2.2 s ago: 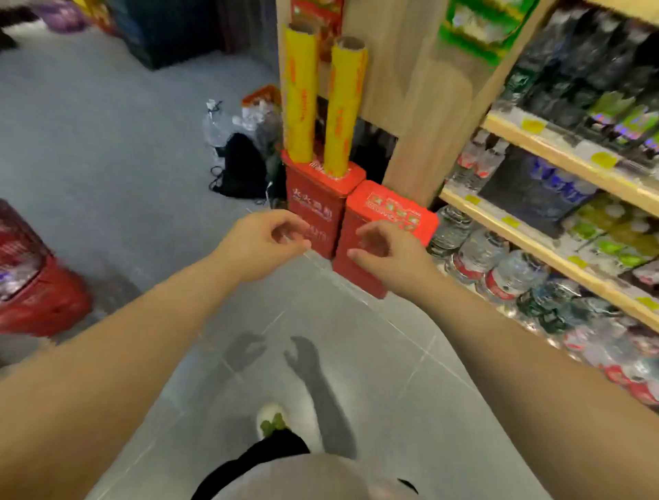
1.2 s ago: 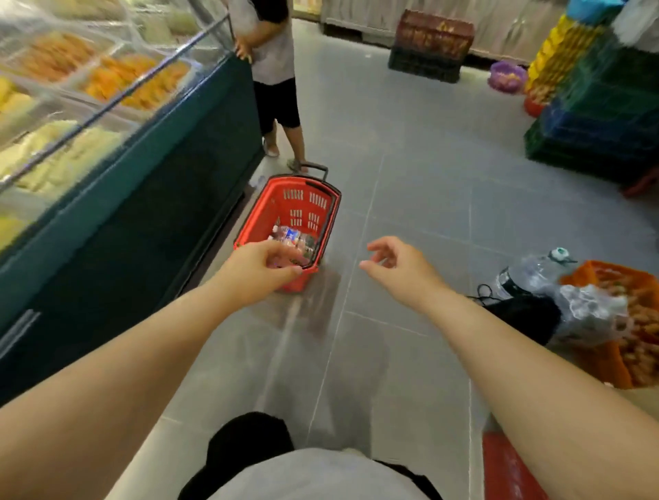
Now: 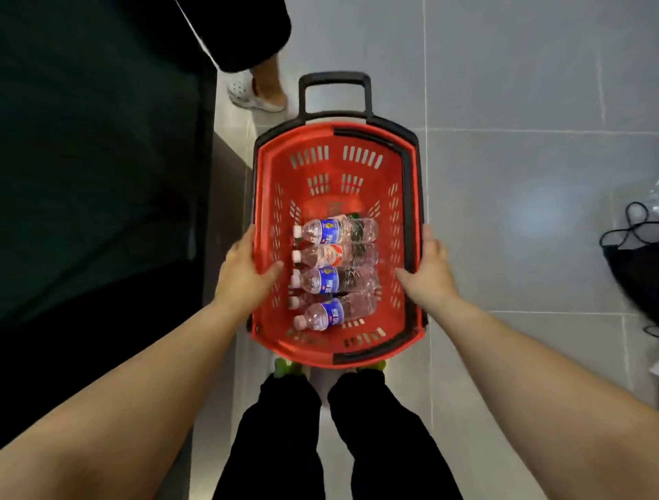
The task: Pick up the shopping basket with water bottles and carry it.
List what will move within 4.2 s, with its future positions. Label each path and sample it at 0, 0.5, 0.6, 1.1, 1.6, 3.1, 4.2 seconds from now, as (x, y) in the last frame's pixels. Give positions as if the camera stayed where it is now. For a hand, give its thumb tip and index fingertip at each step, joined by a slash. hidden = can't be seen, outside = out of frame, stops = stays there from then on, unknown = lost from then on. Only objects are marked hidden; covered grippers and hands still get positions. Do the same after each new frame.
red shopping basket: (336, 242) (340, 243) (346, 244) (415, 250) (574, 344) outside outside
left hand: (283, 263)/(252, 223) (277, 242)/(247, 213) (280, 238)/(250, 206) (355, 209)/(312, 109) outside unknown
right hand: (394, 267)/(424, 225) (401, 251)/(433, 220) (411, 256)/(444, 227) (643, 332)/outside outside unknown

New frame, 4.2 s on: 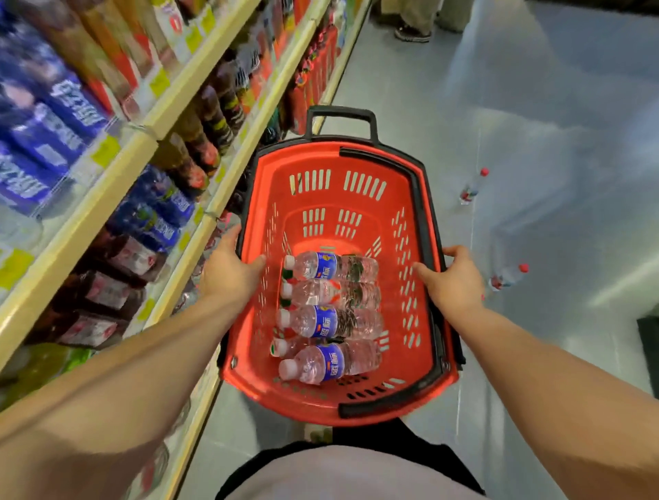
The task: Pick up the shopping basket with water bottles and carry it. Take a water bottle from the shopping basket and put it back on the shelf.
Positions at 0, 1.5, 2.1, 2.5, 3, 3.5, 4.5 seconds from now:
red shopping basket: (338, 278) (328, 219) (319, 224) stops
water bottle with red and white label: (332, 293) (332, 293) (332, 293) (332, 293) (332, 293) (332, 293) (329, 214)
water bottle with blue label: (331, 267) (331, 267) (331, 267) (331, 267) (331, 267) (331, 267) (313, 230)
left hand: (267, 254)/(237, 224) (305, 153)/(298, 148) (340, 83)/(331, 79) (330, 87)/(315, 88) (308, 97)/(295, 102) (326, 161)/(317, 168) (321, 209)/(305, 214)
right hand: (416, 260)/(441, 251) (359, 161)/(366, 161) (394, 75)/(397, 76) (376, 62)/(376, 60) (340, 73)/(337, 71) (334, 130)/(324, 131) (328, 196)/(312, 189)

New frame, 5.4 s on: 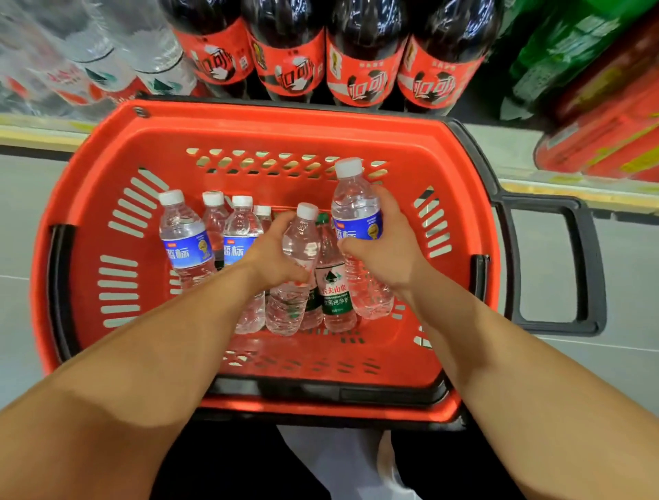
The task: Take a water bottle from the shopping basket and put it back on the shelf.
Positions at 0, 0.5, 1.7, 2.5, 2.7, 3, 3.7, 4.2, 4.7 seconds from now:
water bottle with red and white label: (293, 270) (23, 194) hidden hidden hidden hidden outside hidden hidden
water bottle with blue label: (362, 239) (276, 110) hidden hidden hidden hidden outside outside outside
left hand: (305, 278)/(299, 216) (35, 105)/(9, 28) unknown
right hand: (340, 240)/(361, 186) (209, 73)/outside unknown

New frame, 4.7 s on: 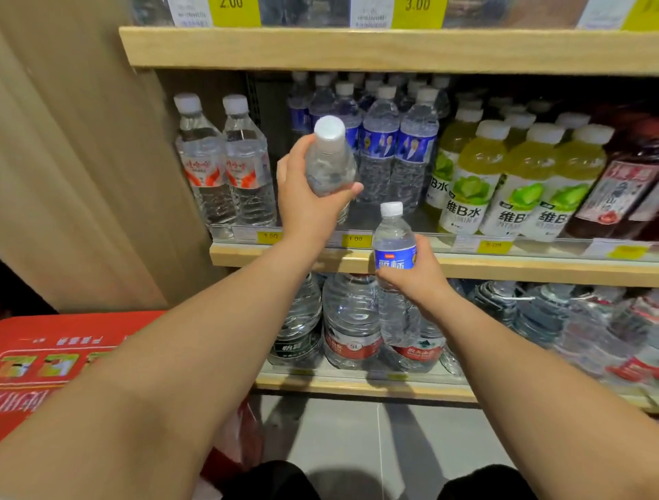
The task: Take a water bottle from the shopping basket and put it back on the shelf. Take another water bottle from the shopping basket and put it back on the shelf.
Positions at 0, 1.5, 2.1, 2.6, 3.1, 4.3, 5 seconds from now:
water bottle with red and white label: (331, 170) (291, 167) (291, 168) (291, 168) (291, 168) (291, 168) hidden
water bottle with blue label: (396, 273) (395, 272) (384, 191) (363, 168) (348, 165) (366, 10) hidden
left hand: (358, 188)/(320, 141) (309, 209)/(262, 173) (314, 260)/(298, 248) (317, 263)/(299, 251) (320, 265)/(297, 249) (412, 164)/(421, 110) unknown
right hand: (375, 271)/(396, 239) (372, 273)/(393, 242) (363, 208)/(392, 163) (341, 184)/(369, 153) (331, 206)/(362, 165) (522, 155)/(525, 147) unknown

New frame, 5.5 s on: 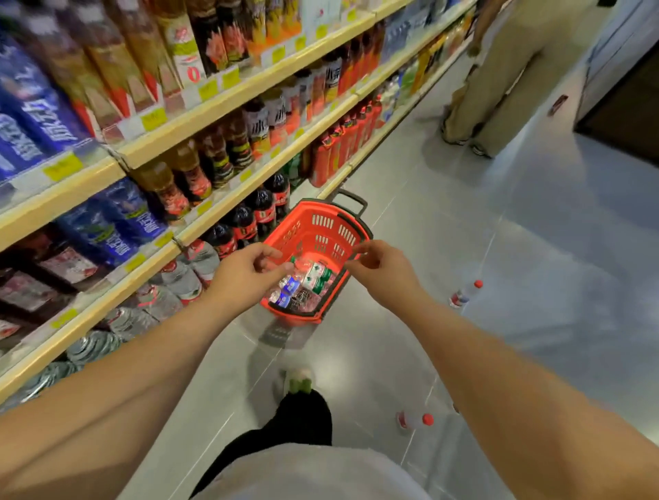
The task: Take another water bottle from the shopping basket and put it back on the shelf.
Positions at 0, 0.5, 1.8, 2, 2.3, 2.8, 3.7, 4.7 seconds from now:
water bottle with blue label: hidden hidden (298, 285) (299, 278) (305, 262) (305, 255) (315, 190) outside
water bottle with blue label: hidden hidden (289, 295) (289, 295) (285, 302) (287, 286) (303, 290) outside
left hand: (291, 264)/(282, 257) (281, 173)/(274, 175) (287, 295)/(284, 294) (290, 294)/(280, 297) (286, 296)/(269, 307) (293, 279)/(271, 283) (300, 260)/(248, 287) unknown
right hand: (346, 259)/(351, 251) (324, 160)/(326, 158) (296, 297)/(281, 277) (297, 289)/(281, 270) (301, 274)/(287, 260) (301, 268)/(286, 252) (298, 227)/(278, 215) outside

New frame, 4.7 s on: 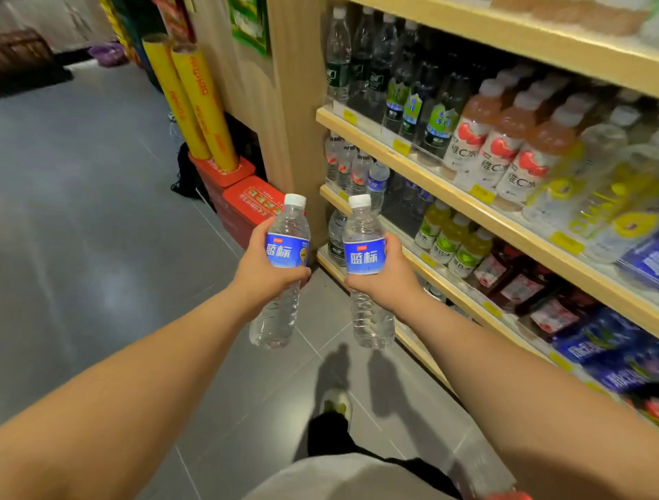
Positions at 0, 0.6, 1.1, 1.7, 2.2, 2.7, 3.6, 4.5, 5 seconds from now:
water bottle with blue label: (368, 271) (337, 165) (362, 189) (362, 225) (369, 204) (387, 196) stops
water bottle with blue label: (281, 271) (296, 178) (328, 198) (350, 220) (348, 222) (349, 221) (362, 223) (407, 208) (413, 209)
left hand: (309, 271)/(280, 219) (310, 182)/(305, 155) (335, 207)/(338, 194) (359, 227)/(357, 208) (355, 230)/(356, 209) (355, 230)/(358, 210) (368, 233)/(367, 208) (417, 222)/(405, 186) (414, 223)/(411, 194)
right hand: (344, 275)/(369, 236) (330, 194)/(352, 173) (356, 206)/(381, 202) (366, 228)/(388, 221) (374, 202)/(400, 195) (387, 202)/(403, 199) (399, 241)/(411, 236) (402, 250)/(415, 241) (402, 250)/(415, 241)

